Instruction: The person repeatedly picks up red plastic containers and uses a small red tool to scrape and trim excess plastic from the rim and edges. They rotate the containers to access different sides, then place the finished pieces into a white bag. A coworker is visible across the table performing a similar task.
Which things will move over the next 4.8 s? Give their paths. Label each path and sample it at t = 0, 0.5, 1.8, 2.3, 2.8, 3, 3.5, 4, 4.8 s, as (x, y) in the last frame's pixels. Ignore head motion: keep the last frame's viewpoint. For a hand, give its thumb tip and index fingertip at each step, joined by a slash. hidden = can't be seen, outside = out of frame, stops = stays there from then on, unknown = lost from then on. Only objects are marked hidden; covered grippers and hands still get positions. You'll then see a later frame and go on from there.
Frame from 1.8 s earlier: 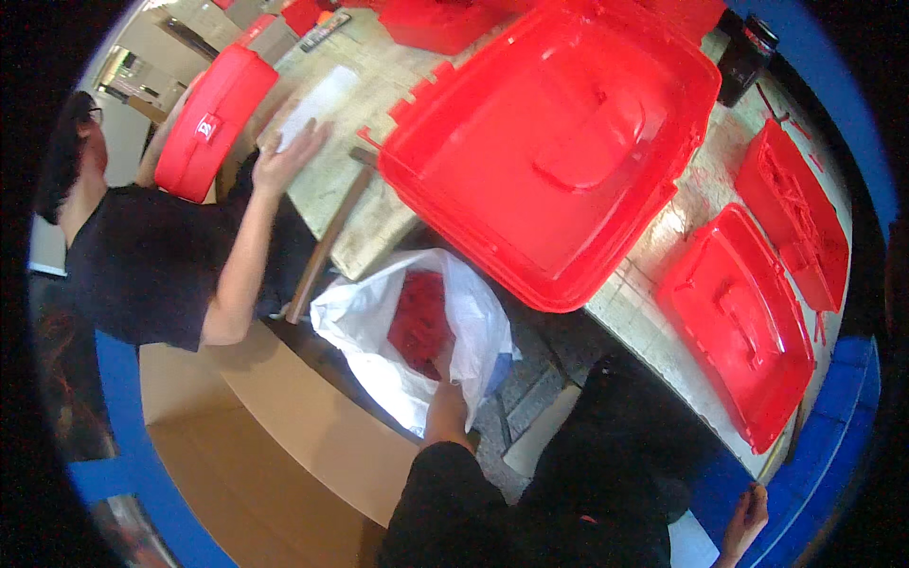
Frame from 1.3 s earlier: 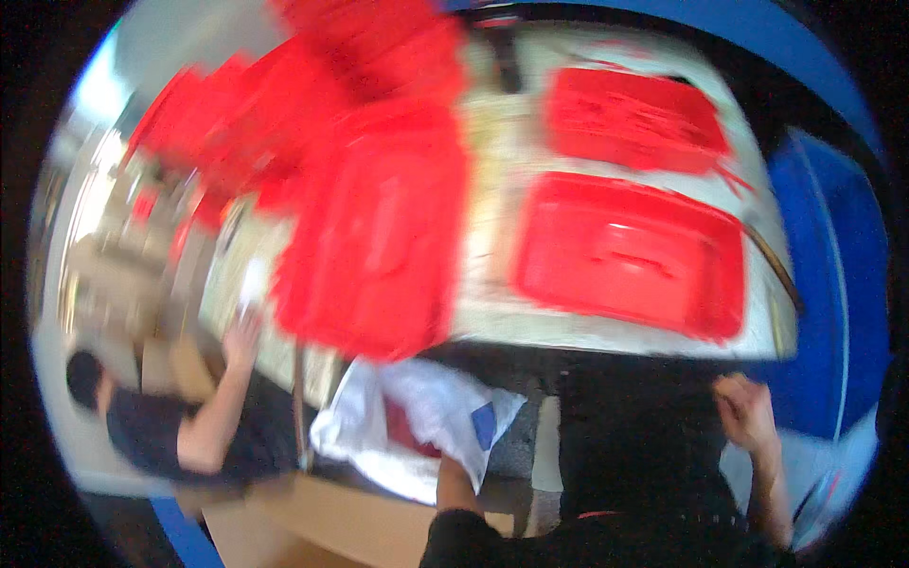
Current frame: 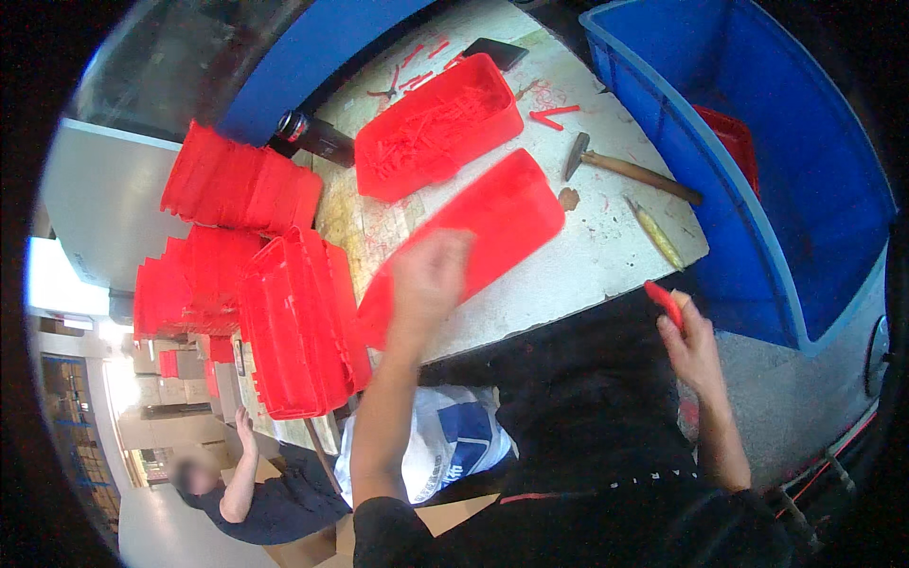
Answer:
red plastic toolbox lid: (476, 239) (457, 266) (533, 300) (529, 304) (517, 301) (523, 294) (525, 312) (515, 317) (535, 315)
red plastic handle: (665, 302) (638, 221) (523, 282) (559, 290) (523, 293) (521, 301) (540, 320) (524, 306) (523, 360)
yellow trimming knife: (656, 236) (656, 236) (656, 236) (656, 236) (656, 236) (656, 236) (656, 236) (654, 242) (567, 145)
left hand: (456, 241)/(457, 240) (350, 260)/(373, 250) (461, 214)/(453, 218) (474, 223)/(464, 223) (471, 225)/(460, 225) (464, 225)/(454, 226) (453, 238)/(442, 233) (546, 237)/(536, 233) (449, 320)/(479, 310)
right hand: (664, 322)/(665, 301) (637, 213)/(610, 212) (519, 265)/(520, 267) (555, 274)/(560, 256) (512, 259)/(518, 259) (497, 271)/(507, 265) (500, 287)/(504, 270) (661, 265)/(663, 247) (559, 158)/(567, 145)

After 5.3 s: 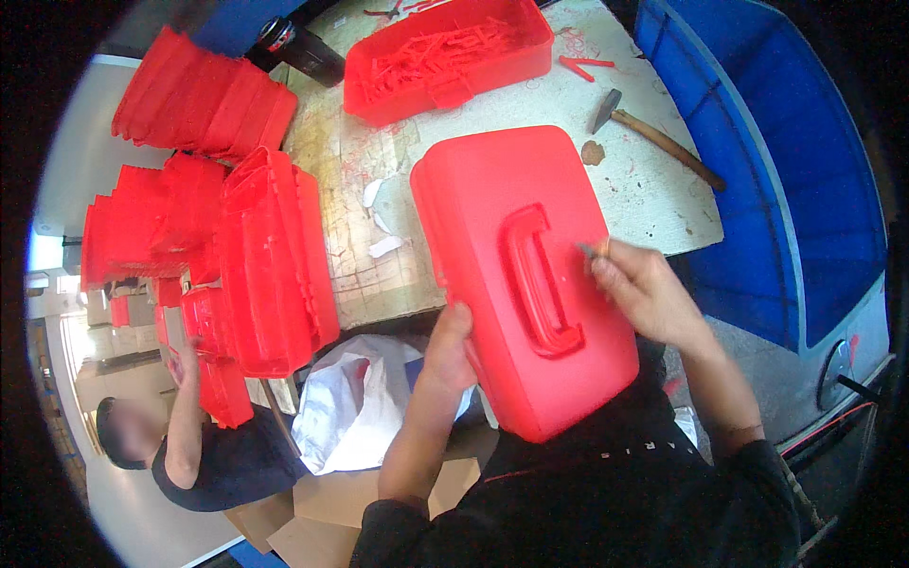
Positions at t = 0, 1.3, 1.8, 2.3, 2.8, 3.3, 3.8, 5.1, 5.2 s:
red plastic toolbox lid: (521, 277) (524, 275) (526, 277) (518, 280) (526, 290) (527, 267) (272, 259) (245, 273) (245, 273)
red plastic handle: (531, 284) (563, 299) (518, 294) (489, 292) (479, 313) hidden hidden hidden hidden
yellow trimming knife: (596, 256) (610, 333) (600, 310) (631, 294) (634, 312) (562, 321) (662, 251) (565, 175) (552, 186)
left hand: (453, 302)/(490, 277) (488, 352)/(506, 301) (453, 313)/(479, 291) (456, 324)/(458, 308) (467, 337)/(433, 297) (479, 317)/(451, 292) (217, 309)/(210, 297) (595, 273)/(596, 265) (600, 279)/(602, 271)
right hand: (594, 259)/(597, 263) (611, 340)/(626, 345) (592, 332)/(602, 303) (608, 308)/(613, 287) (597, 339)/(603, 318) (537, 327)/(530, 311) (643, 247)/(639, 242) (581, 181)/(564, 162) (574, 176)/(556, 156)

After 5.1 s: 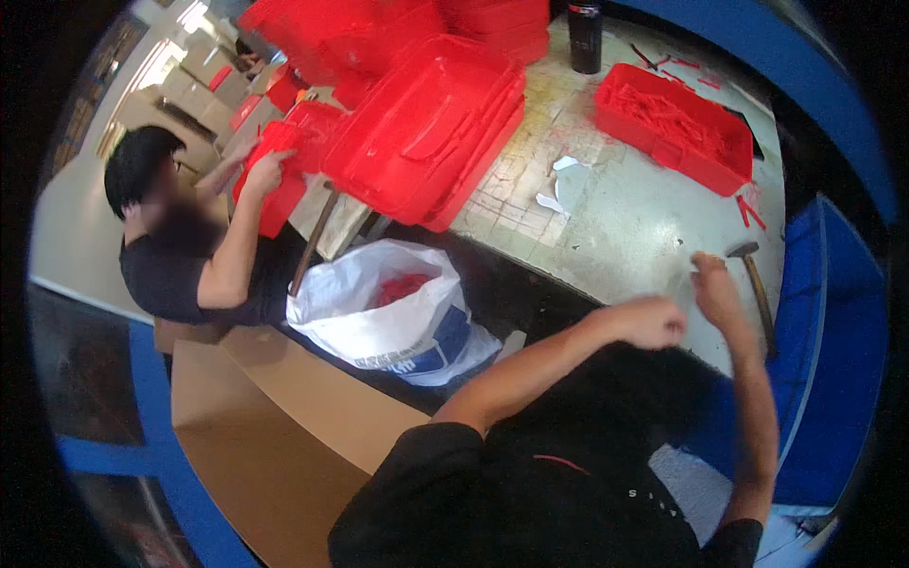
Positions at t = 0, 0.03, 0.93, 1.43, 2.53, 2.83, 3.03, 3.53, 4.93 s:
red plastic toolbox lid: hidden hidden hidden (854, 357) (605, 261) (626, 251) (625, 245) (632, 225) (614, 296)
pair of red plastic strips: (747, 212) (747, 212) (747, 212) (747, 212) (747, 212) (746, 211) (754, 214) (728, 259) hidden
left hand: (674, 341)/(675, 338) (673, 348)/(674, 346) (621, 415)/(626, 414) (668, 373)/(676, 369) (607, 347)/(613, 323) (633, 234)/(637, 205) (643, 213)/(648, 191) (717, 249)/(729, 224) (628, 212)/(625, 199)
right hand: (700, 279)/(698, 259) (698, 273)/(696, 251) (769, 352)/(774, 333) (837, 385)/(846, 367) (710, 311)/(715, 294) (753, 238)/(756, 228) (755, 219)/(759, 213) (721, 277)/(726, 270) (659, 233)/(666, 232)

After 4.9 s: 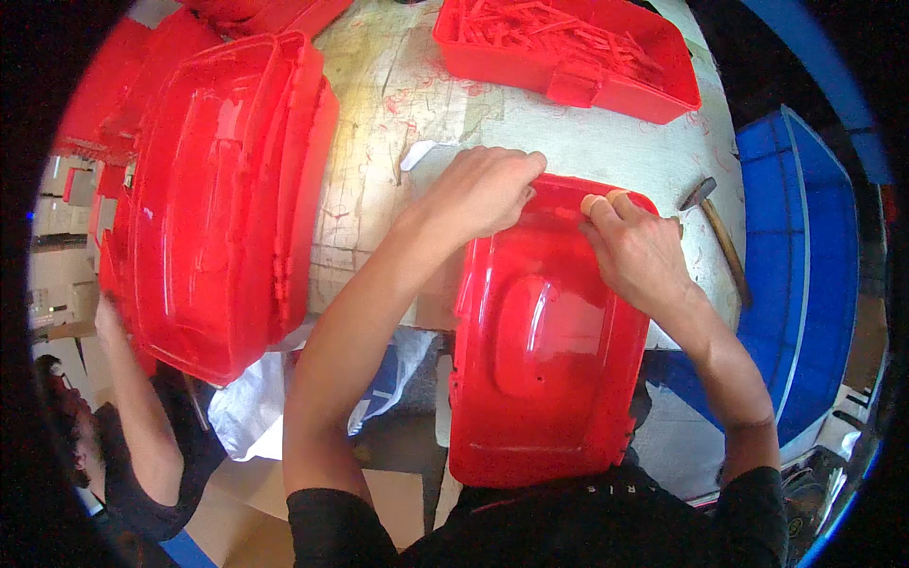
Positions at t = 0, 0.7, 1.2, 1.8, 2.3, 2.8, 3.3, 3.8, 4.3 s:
red plastic toolbox lid: (547, 334) (547, 336) (548, 334) (551, 334) (554, 338) (555, 334) (534, 322) (580, 265) (617, 271)
red plastic strip: hidden hidden hidden hidden hidden hidden hidden (729, 55) (715, 289)
left hand: (532, 196)/(523, 178) (547, 216)/(526, 196) (534, 204)/(524, 193) (543, 201)/(528, 189) (531, 193)/(522, 185) (547, 195)/(529, 184) (529, 184)/(503, 184) (439, 231)/(424, 215) (705, 275)/(726, 271)
right hand: (589, 223)/(597, 217) (577, 208)/(573, 226) (570, 208)/(569, 230) (569, 210)/(587, 220) (569, 204)/(568, 206) (585, 199)/(596, 203) (613, 81)/(629, 77) (706, 58)/(695, 62) (711, 319)/(705, 303)

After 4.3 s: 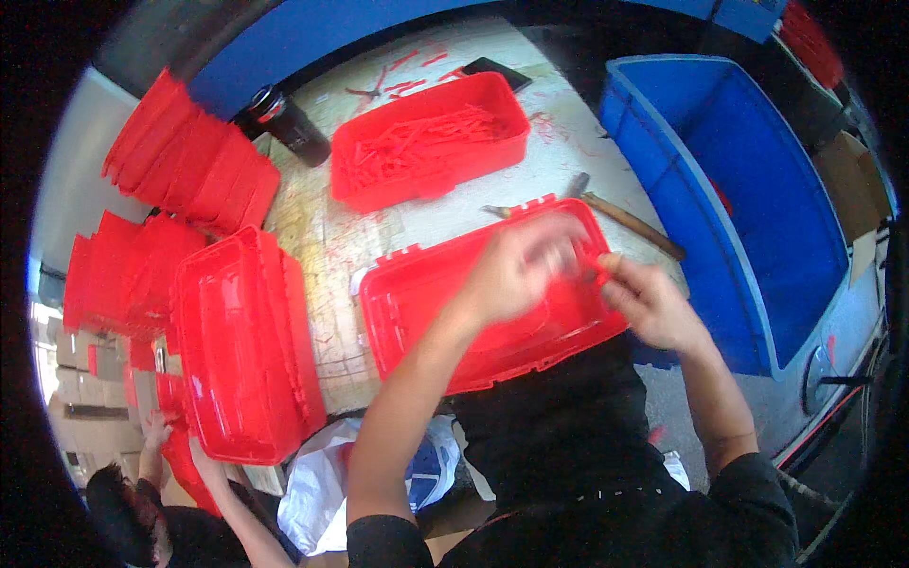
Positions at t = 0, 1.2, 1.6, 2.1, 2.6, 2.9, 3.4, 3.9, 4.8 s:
yellow trimming knife: (500, 212) (500, 212) (500, 212) (500, 212) (500, 212) (500, 212) (500, 212) (500, 212) (570, 209)
red plastic toolbox lid: (490, 298) (457, 380) (465, 376) (461, 372) (463, 371) (464, 370) (466, 363) (465, 366) (464, 353)
red plastic strip: (589, 264) (443, 239) (446, 255) (449, 258) (446, 258) (445, 259) hidden hidden hidden
left hand: (568, 260)/(587, 245) (428, 258)/(420, 246) (433, 276)/(433, 260) (446, 280)/(430, 272) (435, 274)/(427, 271) (433, 273)/(426, 270) (429, 273)/(425, 270) (434, 270)/(427, 267) (348, 290)/(343, 302)
right hand: (602, 288)/(592, 279) (457, 251)/(462, 238) (459, 262)/(475, 256) (455, 267)/(471, 262) (455, 259)/(462, 258) (460, 263)/(465, 260) (456, 255)/(461, 252) (451, 254)/(457, 254) (573, 230)/(574, 218)

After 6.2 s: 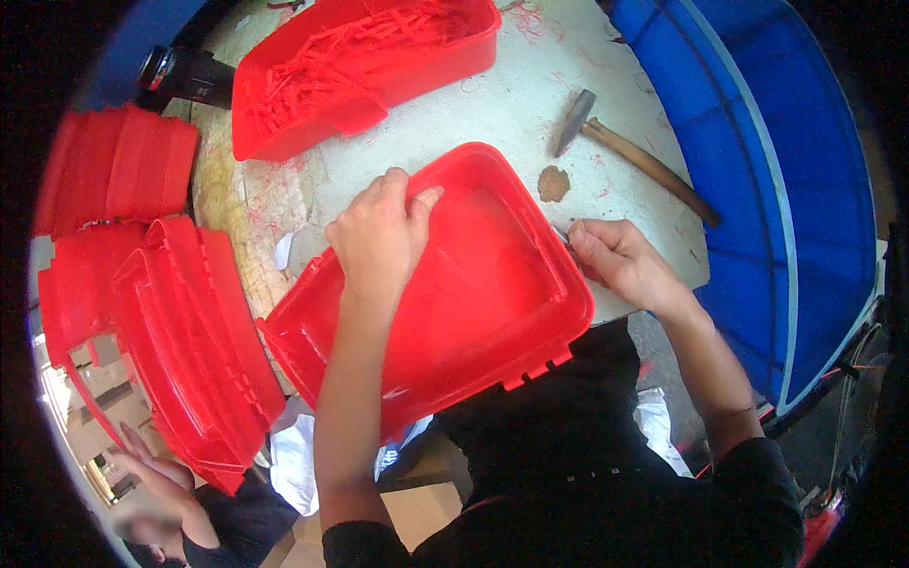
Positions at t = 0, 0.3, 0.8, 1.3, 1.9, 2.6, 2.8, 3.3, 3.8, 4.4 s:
yellow trimming knife: (571, 243) (602, 305) (538, 223) (553, 232) (627, 339) (647, 363) (592, 341) (556, 272) (547, 322) (535, 308)
red plastic toolbox lid: (433, 291) (439, 295) (433, 305) (434, 304) (437, 297) (390, 303) (392, 320) (397, 283) stops
left hand: (440, 188)/(397, 193) (437, 193)/(403, 198) (449, 189)/(417, 193) (450, 183)/(423, 181) (445, 184)/(415, 180) (275, 311)/(266, 322) (360, 275)/(312, 226) (436, 195)/(389, 191) (436, 186)/(387, 183) (440, 183)/(397, 173)
right hand: (570, 235)/(573, 265) (609, 302)/(612, 322) (577, 204)/(588, 206) (603, 206)/(610, 211) (633, 298)/(642, 299) (646, 320)/(637, 313) (597, 307)/(584, 309) (556, 250)/(544, 269) (556, 313)/(550, 328) (557, 279)/(578, 272)

